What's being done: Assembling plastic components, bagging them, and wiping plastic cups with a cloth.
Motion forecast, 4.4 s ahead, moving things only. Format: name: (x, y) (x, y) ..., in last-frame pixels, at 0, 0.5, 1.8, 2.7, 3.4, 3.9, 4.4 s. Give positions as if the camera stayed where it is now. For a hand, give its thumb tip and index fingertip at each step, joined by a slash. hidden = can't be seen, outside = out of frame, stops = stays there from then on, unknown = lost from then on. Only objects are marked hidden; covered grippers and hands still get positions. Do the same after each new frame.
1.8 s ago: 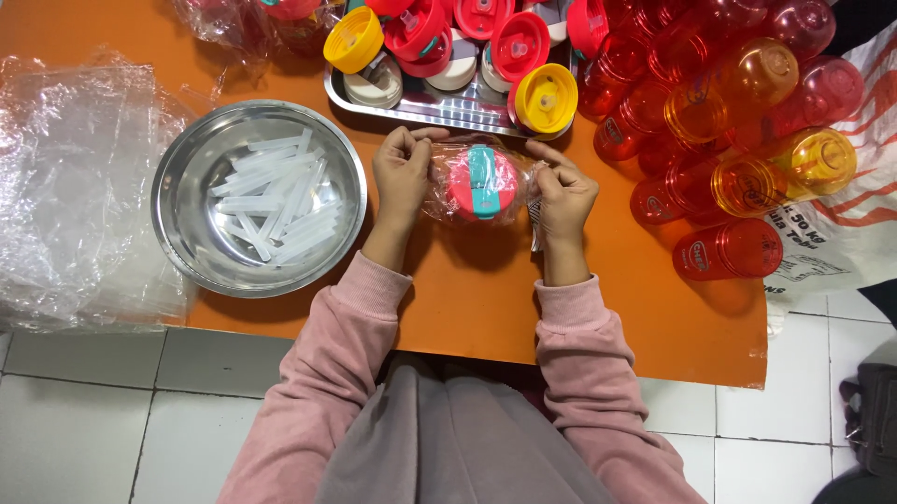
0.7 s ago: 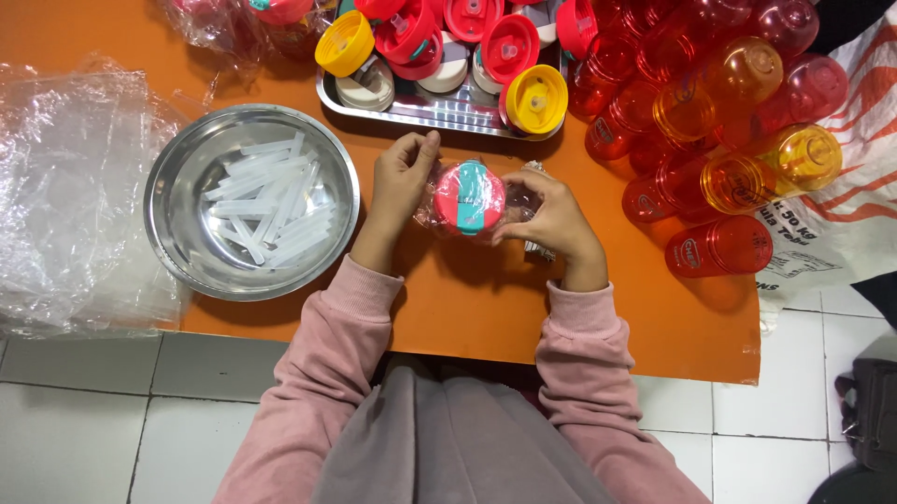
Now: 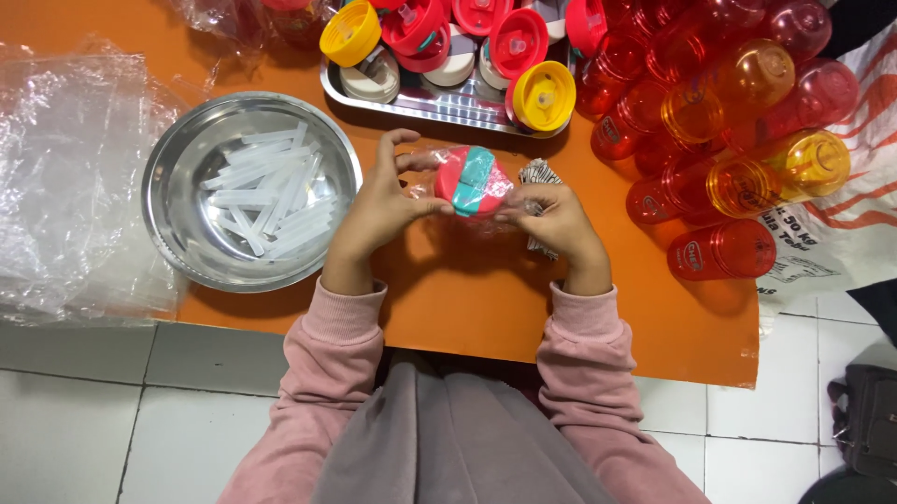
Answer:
bagged bottle with red and teal lid: (471, 183) (458, 186) (451, 178) (362, 159) outside outside outside
left hand: (457, 213)/(420, 138) (487, 235)/(435, 131) (490, 225)/(410, 152) (411, 197)/(313, 115) outside outside outside
right hand: (493, 216)/(504, 213) (477, 231)/(483, 234) (467, 222)/(463, 218) (436, 175)/(434, 183) outside outside outside

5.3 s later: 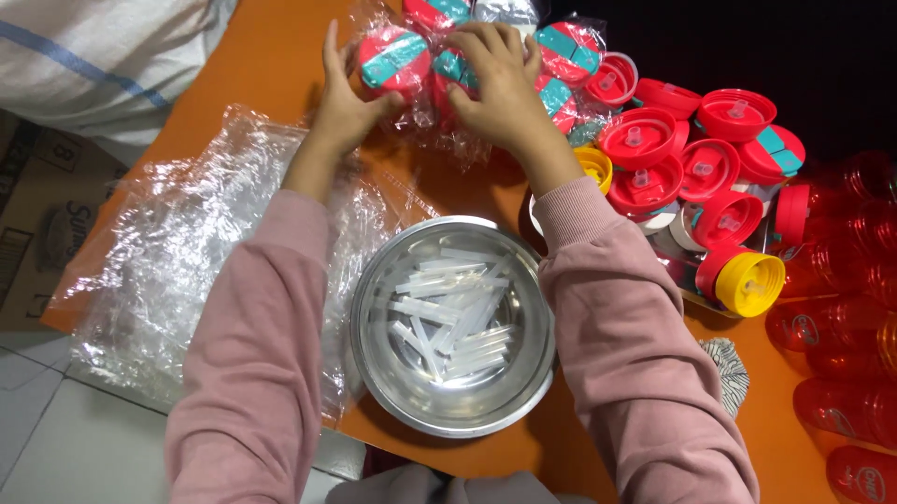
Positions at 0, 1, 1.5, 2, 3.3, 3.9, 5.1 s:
translucent yellow plastic cup: outside outside outside outside outside outside (657, 349)
left hand: (400, 95)/(331, 26) (379, 67)/(376, 66) (373, 80)/(342, 74) (517, 221)/(501, 171) outside outside (635, 311)/(647, 306)
right hand: (455, 91)/(441, 51) (486, 133)/(484, 87) (504, 137)/(511, 88) (620, 226)/(621, 201) outside outside (661, 436)/(717, 384)

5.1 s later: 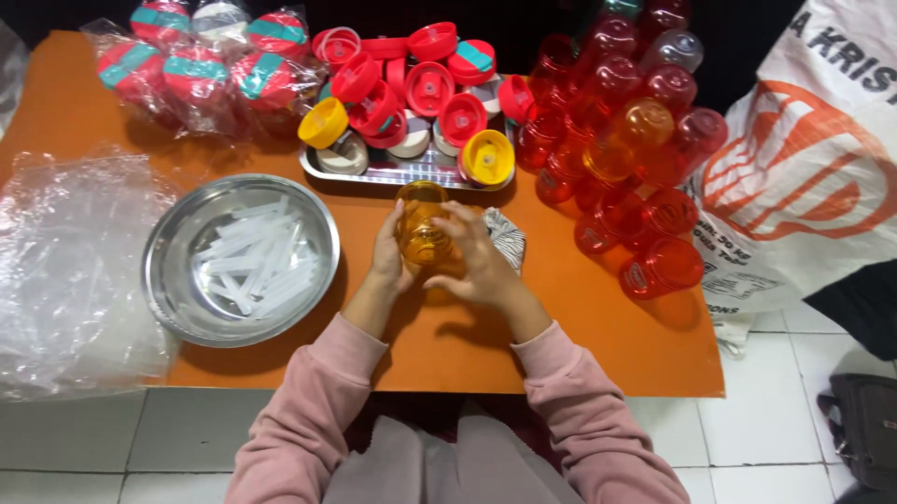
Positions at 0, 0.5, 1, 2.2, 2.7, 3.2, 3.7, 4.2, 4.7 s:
black and white striped cloth: (506, 238) (482, 238) (460, 225) (413, 240) (423, 222) (428, 217) (399, 238) (431, 215) (405, 220)
left hand: (399, 202)/(421, 200) (385, 201)/(416, 182) (405, 204)/(432, 186) (404, 213)/(412, 182) (407, 215)/(418, 187) (399, 207)/(410, 185) (384, 201)/(420, 190) (375, 202)/(412, 183) (382, 204)/(402, 190)
right hand: (426, 281)/(434, 218) (474, 268)/(472, 236) (461, 236)/(457, 225) (419, 275)/(406, 249) (437, 273)/(416, 232) (444, 260)/(420, 224) (406, 263)/(395, 251) (438, 242)/(431, 213) (420, 251)/(409, 225)

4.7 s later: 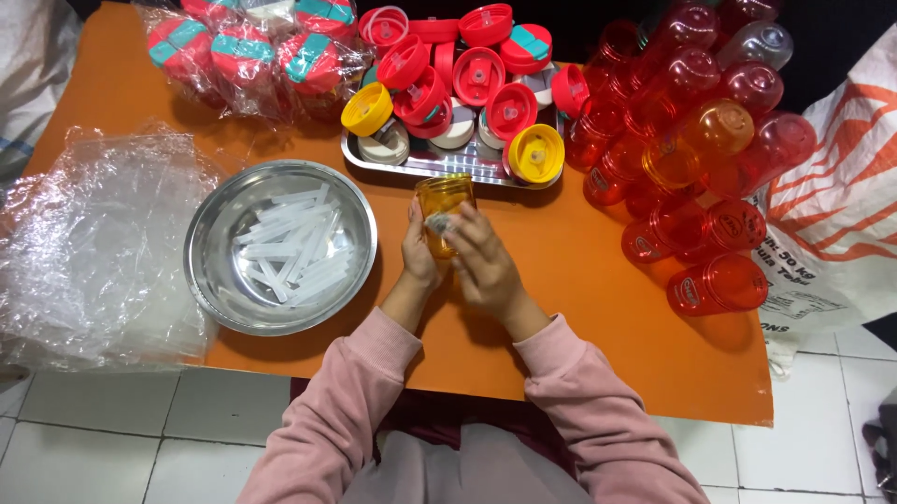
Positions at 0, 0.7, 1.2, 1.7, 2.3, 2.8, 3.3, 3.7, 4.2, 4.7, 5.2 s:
translucent yellow plastic cup: (446, 214) (453, 212) (458, 215) (454, 207) (457, 216) (441, 210) (442, 213) (458, 225) (464, 224) stops
black and white striped cloth: (440, 224) (452, 220) (456, 203) (436, 216) (447, 218) (433, 236) (444, 237) (484, 213) (476, 215) (481, 202) (489, 201)
left hand: (415, 202)/(436, 187) (426, 193)/(463, 189) (432, 196)/(463, 190) (433, 190)/(459, 179) (423, 192)/(465, 191) (410, 191)/(460, 187) (412, 198)/(458, 191) (436, 197)/(471, 197) (430, 198)/(470, 198) (451, 208)/(461, 190) (434, 203)/(473, 193)
right hand: (453, 256)/(444, 230) (439, 262)/(446, 222) (455, 240)/(452, 207) (440, 241)/(433, 219) (450, 248)/(441, 222) (439, 266)/(428, 240) (450, 264)/(443, 242) (483, 246)/(476, 219) (472, 240)/(467, 217) (502, 216)/(485, 201) (498, 216)/(489, 204)

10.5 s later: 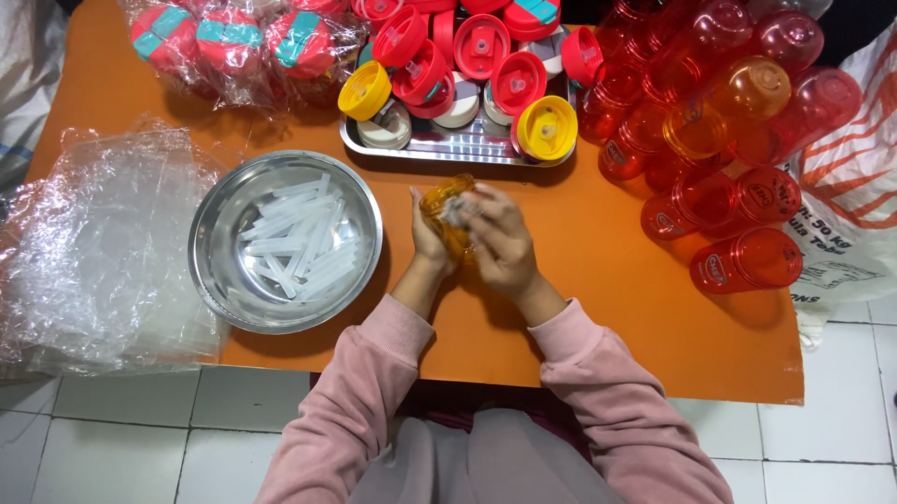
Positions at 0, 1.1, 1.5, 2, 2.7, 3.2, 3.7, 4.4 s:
translucent yellow plastic cup: (451, 216) (451, 195) (452, 204) (443, 197) (435, 192) (436, 186) (445, 190) (460, 204)
black and white striped cloth: (457, 211) (441, 214) (452, 197) (441, 200) (437, 214) (430, 215) (435, 210) (462, 180)
left hand: (412, 189)/(466, 181) (429, 184)/(445, 166) (440, 194)/(442, 174) (424, 186)/(433, 175) (406, 188)/(437, 168) (411, 179)/(415, 164) (405, 179)/(445, 167) (437, 184)/(457, 164)
right hand: (469, 230)/(460, 211) (447, 241)/(436, 215) (460, 226)/(449, 192) (450, 232)/(439, 194) (445, 254)/(437, 210) (438, 254)/(431, 210) (442, 265)/(438, 206) (466, 229)/(460, 183)

